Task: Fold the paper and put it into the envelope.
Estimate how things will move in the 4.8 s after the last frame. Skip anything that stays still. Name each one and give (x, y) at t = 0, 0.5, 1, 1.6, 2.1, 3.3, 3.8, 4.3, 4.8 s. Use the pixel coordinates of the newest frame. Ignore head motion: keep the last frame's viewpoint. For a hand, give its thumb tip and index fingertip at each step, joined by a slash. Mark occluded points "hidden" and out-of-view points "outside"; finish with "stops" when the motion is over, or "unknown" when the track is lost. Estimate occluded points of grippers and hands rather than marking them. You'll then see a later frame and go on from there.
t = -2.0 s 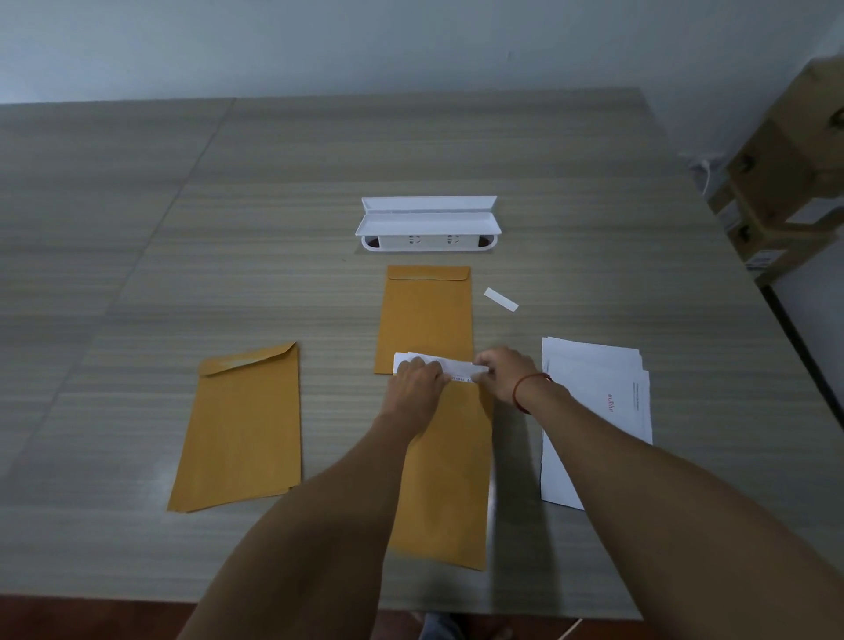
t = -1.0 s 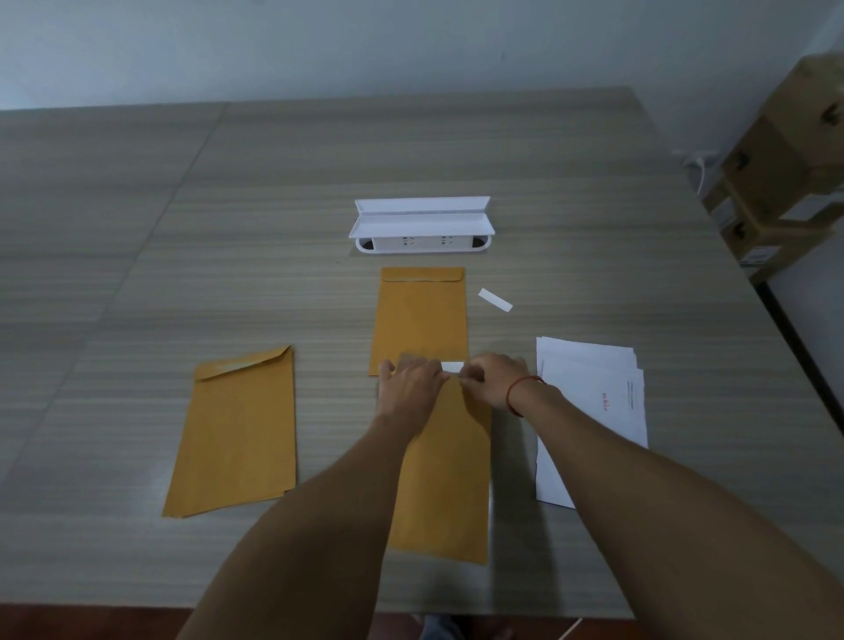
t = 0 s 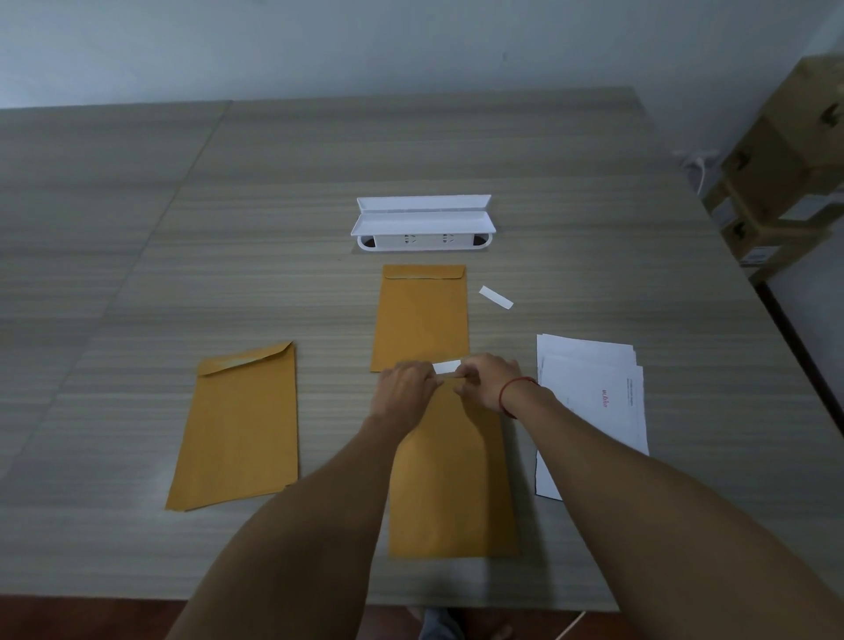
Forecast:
brown paper envelope: (450, 459) (436, 475) (443, 481) (442, 481) (443, 480) (444, 481) (442, 482) (445, 483) (465, 496)
white adhesive backing strip: (447, 367) (447, 367) (447, 367) (447, 367) (431, 384) (435, 384) (490, 341) (496, 329) (496, 329)
left hand: (438, 372)/(428, 381) (427, 402)/(405, 380) (426, 409)/(404, 384) (428, 409)/(405, 387) (429, 409)/(406, 388) (429, 411)/(406, 390) (428, 412)/(405, 392) (434, 412)/(414, 377) (454, 443)/(427, 407)
right hand: (455, 382)/(454, 372) (458, 395)/(458, 384) (449, 383)/(456, 377) (448, 380)/(458, 378) (449, 383)/(451, 383) (451, 380)/(455, 380) (504, 352)/(502, 350) (497, 360)/(492, 358) (474, 389)/(467, 383)

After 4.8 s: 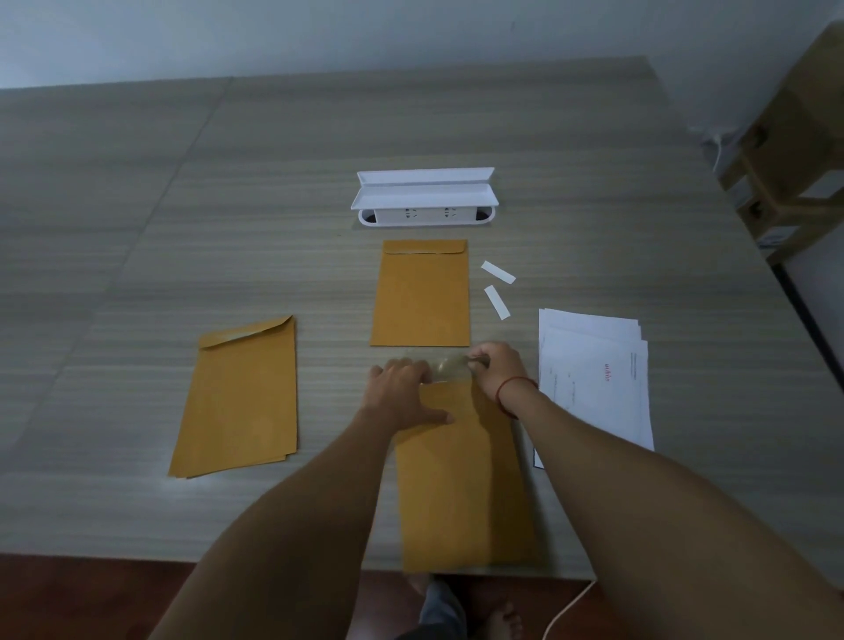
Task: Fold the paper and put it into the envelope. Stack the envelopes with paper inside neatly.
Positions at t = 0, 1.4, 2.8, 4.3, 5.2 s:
brown paper envelope: (463, 467) (447, 451) (439, 449) (422, 290) (422, 290)
left hand: (452, 414)/(426, 380) (421, 404)/(433, 377) (432, 433)/(380, 426) (292, 310)/(265, 313) (210, 380)/(183, 388)
right hand: (473, 362)/(467, 357) (476, 403)/(450, 367) (486, 431)/(482, 424) (331, 306)/(350, 296) (278, 365)/(290, 360)

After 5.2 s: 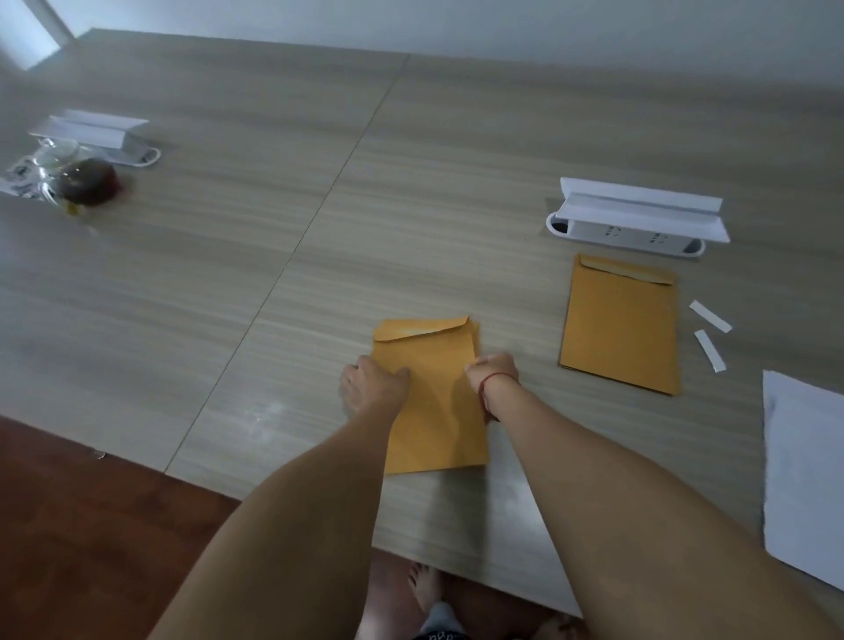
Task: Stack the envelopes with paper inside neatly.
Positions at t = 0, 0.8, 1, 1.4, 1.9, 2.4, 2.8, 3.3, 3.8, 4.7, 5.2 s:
brown paper envelope: (429, 396) (620, 452) (639, 481) (630, 486) (629, 486) (642, 486) (649, 467) stops
bunch of printed white sheets: (810, 475) (810, 475) (810, 475) (810, 475) (810, 475) (810, 475) (801, 482) (795, 482) (790, 474) (787, 485) (785, 476)
left hand: (405, 368)/(371, 368) (599, 412)/(576, 417) (621, 443)/(592, 436) (611, 441)/(586, 412) (635, 429)/(603, 378) (721, 446)/(696, 431) (815, 497)/(768, 465) (801, 512)/(780, 490) (786, 509)/(784, 505) (795, 480)/(774, 463) (805, 465)/(789, 456)
right hand: (470, 367)/(476, 363) (712, 455)/(687, 436) (717, 486)/(698, 471) (699, 457)/(695, 434) (680, 436)/(683, 396) (831, 466)/(819, 452) outside (838, 522)/outside outside outside outside

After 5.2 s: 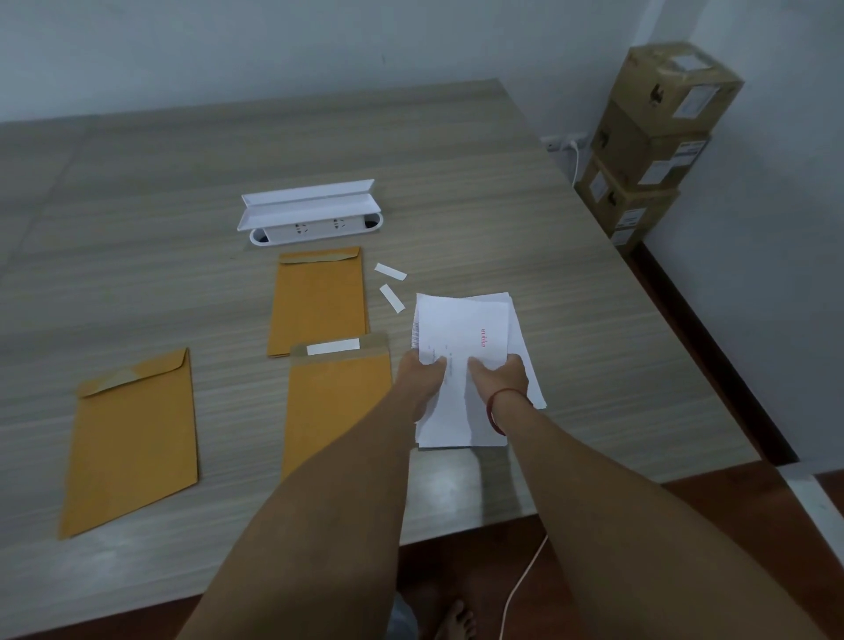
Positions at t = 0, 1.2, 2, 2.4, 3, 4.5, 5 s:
brown paper envelope: (336, 405) (336, 405) (341, 432) (340, 437) (344, 438) (335, 418) (339, 417)
bunch of printed white sheets: (462, 371) (340, 357) (368, 282) (361, 285) (363, 284) (342, 307) (339, 318)
left hand: (441, 357)/(441, 355) (291, 339)/(289, 346) (344, 398)/(326, 357) (341, 400)/(326, 362) (344, 367)/(328, 372) (327, 342)/(328, 346) (327, 343)/(328, 346)
right hand: (472, 359)/(492, 362) (365, 346)/(368, 339) (387, 292)/(392, 287) (380, 299)/(382, 295) (381, 298)/(384, 294) (366, 317)/(372, 316) (365, 326)/(368, 323)

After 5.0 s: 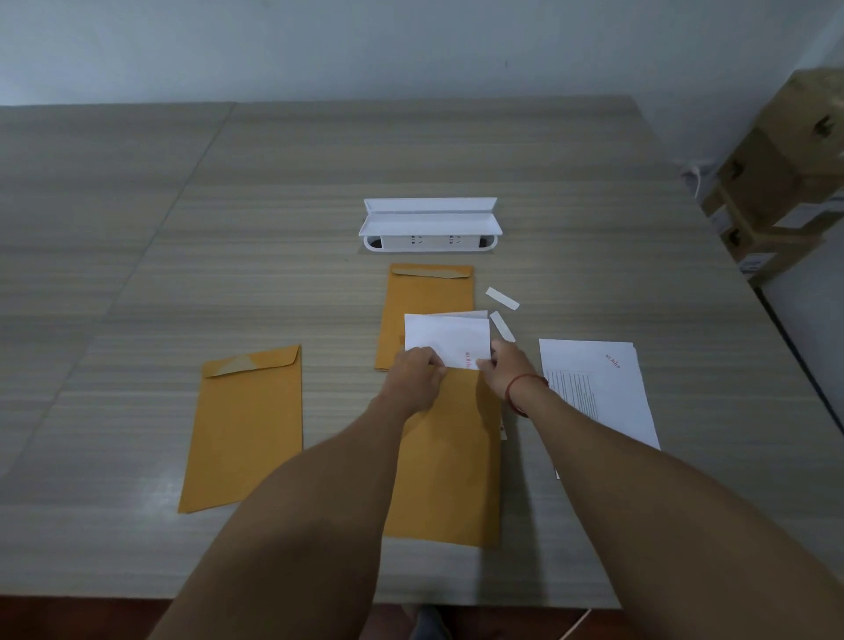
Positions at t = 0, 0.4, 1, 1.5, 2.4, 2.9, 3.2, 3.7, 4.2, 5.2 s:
brown paper envelope: (446, 453) (449, 453) (451, 454) (451, 456) (450, 464) (451, 471) (447, 475) (450, 477) (444, 481) (428, 480)
bunch of printed white sheets: (448, 342) (452, 350) (450, 357) (453, 355) (457, 363) (461, 366) (461, 366) (460, 369) (433, 363) (451, 356)
left hand: (439, 370)/(438, 372) (443, 368)/(442, 372) (439, 372)/(441, 377) (437, 372)/(439, 378) (441, 377)/(441, 383) (446, 379)/(445, 385) (443, 382)/(443, 386) (445, 384)/(446, 387) (445, 388)/(444, 390) (421, 385)/(422, 387)
right hand: (479, 358)/(480, 354) (482, 357)/(486, 361) (480, 359)/(479, 360) (483, 356)/(475, 350) (498, 343)/(487, 360) (496, 358)/(495, 362) (504, 349)/(487, 341) (471, 350)/(466, 344) (436, 363)/(432, 359) (477, 363)/(487, 356)

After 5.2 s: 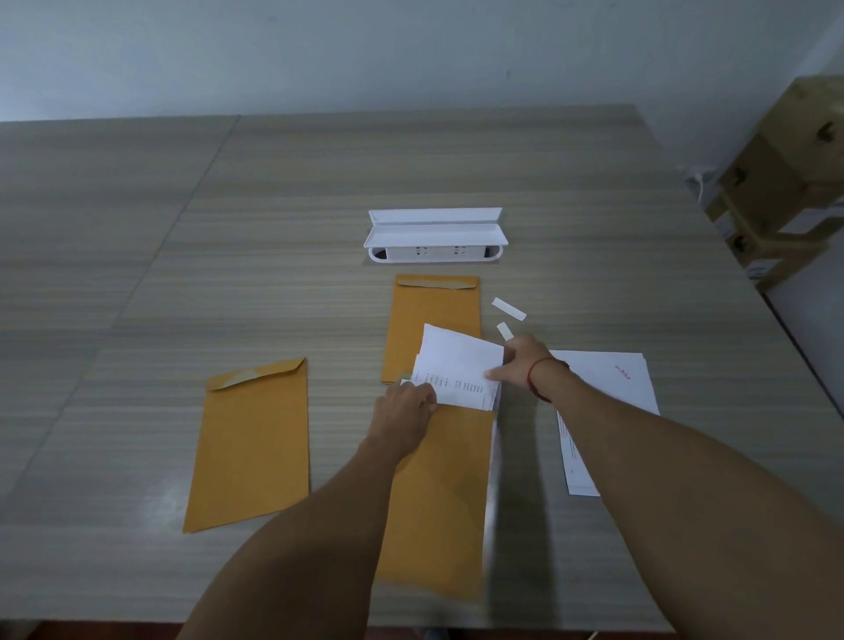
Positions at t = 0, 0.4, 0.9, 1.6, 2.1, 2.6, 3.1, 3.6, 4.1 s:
brown paper envelope: (438, 496) (438, 497) (438, 500) (440, 488) (445, 481) (448, 480) (450, 482) (452, 478) (445, 480)
bunch of printed white sheets: (459, 368) (464, 346) (495, 277) (454, 343) (447, 359) (445, 368) stops
right hand: (485, 375)/(495, 368) (496, 338)/(490, 343) (548, 267)/(539, 264) (491, 326)/(482, 329) (479, 366)/(481, 361) (473, 369)/(475, 354) (470, 382)/(472, 355) (475, 369)/(468, 361) (477, 362)/(468, 361)

